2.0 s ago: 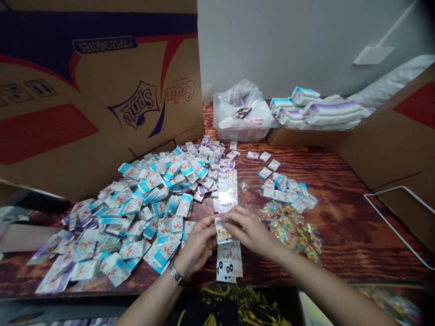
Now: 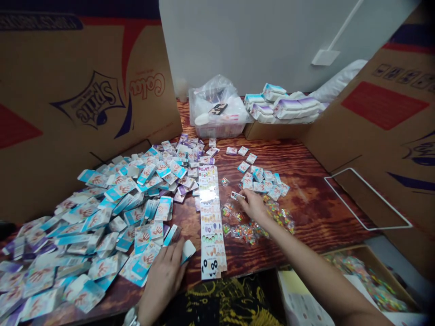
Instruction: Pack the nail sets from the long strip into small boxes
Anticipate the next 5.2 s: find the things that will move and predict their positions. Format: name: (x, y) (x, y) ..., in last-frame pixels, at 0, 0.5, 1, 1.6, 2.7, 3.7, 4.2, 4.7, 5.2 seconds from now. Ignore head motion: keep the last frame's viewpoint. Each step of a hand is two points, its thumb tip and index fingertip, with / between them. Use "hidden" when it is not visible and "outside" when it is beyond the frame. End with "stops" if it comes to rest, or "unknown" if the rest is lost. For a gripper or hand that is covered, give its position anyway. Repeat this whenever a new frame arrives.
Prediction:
nail sticker strip: (237, 197) (226, 181) (222, 192) (213, 220) hidden hidden hidden hidden hidden
small blue and white box: (186, 251) (199, 241) (194, 230) (195, 228) (203, 228) (202, 224) (200, 225) (199, 225) (226, 200)
left hand: (185, 260)/(187, 239) (199, 248)/(200, 226) (195, 237)/(194, 215) (194, 235)/(191, 212) (197, 237)/(201, 218) (201, 234)/(204, 221) (199, 235)/(200, 219) (199, 234)/(195, 213) (200, 235)/(193, 212)
right hand: (240, 196)/(240, 198) (231, 186)/(232, 181) (222, 194)/(224, 197) (212, 225)/(212, 227) (207, 224)/(201, 223) (209, 224)/(203, 214) (202, 223)/(200, 220) (209, 228)/(199, 218) (233, 195)/(230, 190)

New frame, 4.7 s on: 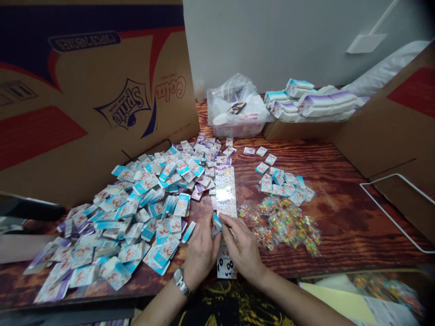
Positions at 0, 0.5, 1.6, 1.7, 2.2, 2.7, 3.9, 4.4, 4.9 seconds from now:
small blue and white box: (217, 224) (244, 201) hidden hidden hidden hidden hidden hidden hidden
nail sticker strip: (227, 226) (227, 226) (226, 216) (227, 214) (221, 221) (222, 223) (220, 227) (219, 224) (216, 221)
left hand: (216, 233)/(212, 212) (217, 234)/(210, 211) (223, 223)/(227, 213) (219, 221)/(227, 214) (200, 224)/(220, 210) (199, 208)/(208, 196) (223, 223)/(225, 220) (220, 219)/(220, 212) (220, 225)/(214, 215)
right hand: (226, 228)/(217, 217) (251, 196)/(248, 191) (231, 202)/(226, 207) (233, 200)/(226, 204) (249, 217)/(235, 225) (231, 224)/(219, 209) (226, 220)/(223, 222) (227, 233)/(222, 236) (224, 221)/(217, 219)

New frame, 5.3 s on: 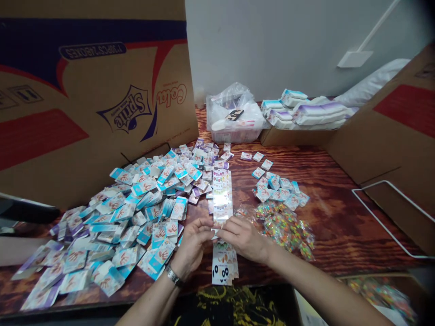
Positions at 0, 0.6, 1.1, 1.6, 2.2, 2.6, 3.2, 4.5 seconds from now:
nail sticker strip: (217, 232) (244, 216) (248, 210) (236, 219) (218, 232) (224, 229) (219, 231) hidden
small blue and white box: hidden hidden (196, 232) (205, 232) (203, 231) (202, 229) (207, 231) (217, 228)
left hand: (217, 230)/(213, 223) (187, 241)/(192, 227) (199, 229)/(197, 215) (205, 234)/(204, 217) (205, 239)/(200, 221) (204, 238)/(198, 221) (206, 239)/(212, 219) (213, 242)/(220, 225)
right hand: (223, 234)/(220, 235) (243, 215)/(244, 215) (245, 212)/(246, 215) (222, 236)/(219, 237) (225, 238)/(219, 239) (226, 225)/(225, 228) (224, 227)/(221, 226) (222, 229)/(218, 217)

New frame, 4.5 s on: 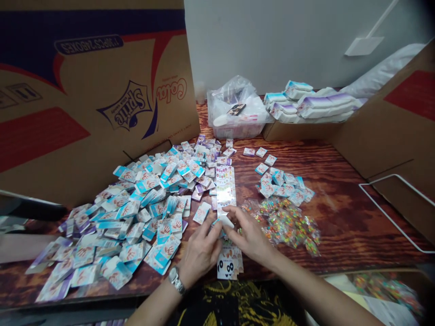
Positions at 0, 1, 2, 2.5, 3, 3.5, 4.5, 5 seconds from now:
left hand: (217, 238)/(224, 222) (214, 236)/(214, 215) (215, 239)/(217, 219) (214, 238)/(219, 221) (214, 237)/(217, 218) (215, 237)/(216, 216) stops
right hand: (226, 226)/(222, 213) (224, 225)/(218, 224) (228, 230)/(220, 224) (229, 231)/(221, 224) (227, 228)/(222, 224) (225, 228)/(217, 219) (228, 229)/(220, 227) (223, 230)/(214, 223)

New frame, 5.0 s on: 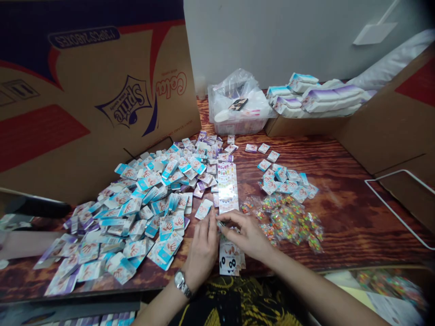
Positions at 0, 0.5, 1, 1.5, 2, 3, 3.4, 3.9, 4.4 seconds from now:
small blue and white box: (222, 226) (223, 226) (222, 224) (223, 226) (231, 233) (247, 240) (243, 240) hidden hidden
left hand: (214, 234)/(216, 214) (219, 236)/(218, 215) (221, 233)/(215, 211) (214, 234)/(219, 214) (221, 247)/(230, 229) (245, 249)/(241, 228) (238, 247)/(238, 227) (231, 250)/(234, 234) (229, 246)/(231, 229)
right hand: (226, 228)/(216, 220) (222, 225)/(221, 220) (228, 225)/(224, 214) (229, 228)/(224, 220) (235, 235)/(233, 230) (257, 253)/(254, 232) (246, 256)/(236, 235) (240, 203)/(237, 185) (227, 210)/(221, 203)

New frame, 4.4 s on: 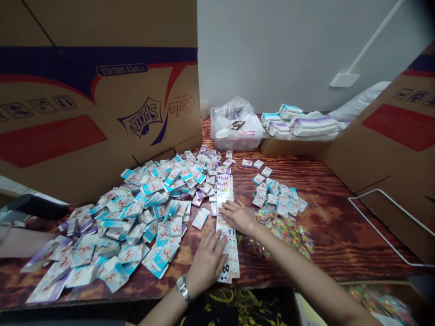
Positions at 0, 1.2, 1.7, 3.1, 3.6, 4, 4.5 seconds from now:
nail sticker strip: (227, 230) (221, 230) (219, 224) (249, 216) (242, 221) (243, 217) (257, 211)
left hand: (223, 253)/(227, 235) (223, 226)/(220, 219) (223, 230)/(220, 222) (218, 228)/(220, 227) (207, 223)/(204, 213) (203, 223)/(206, 210) (206, 227)/(205, 213)
right hand: (223, 217)/(218, 211) (226, 242)/(217, 243) (224, 224)/(220, 223) (250, 216)/(249, 219) (243, 222)/(244, 220) (246, 219)/(245, 219) (255, 210)/(254, 211)

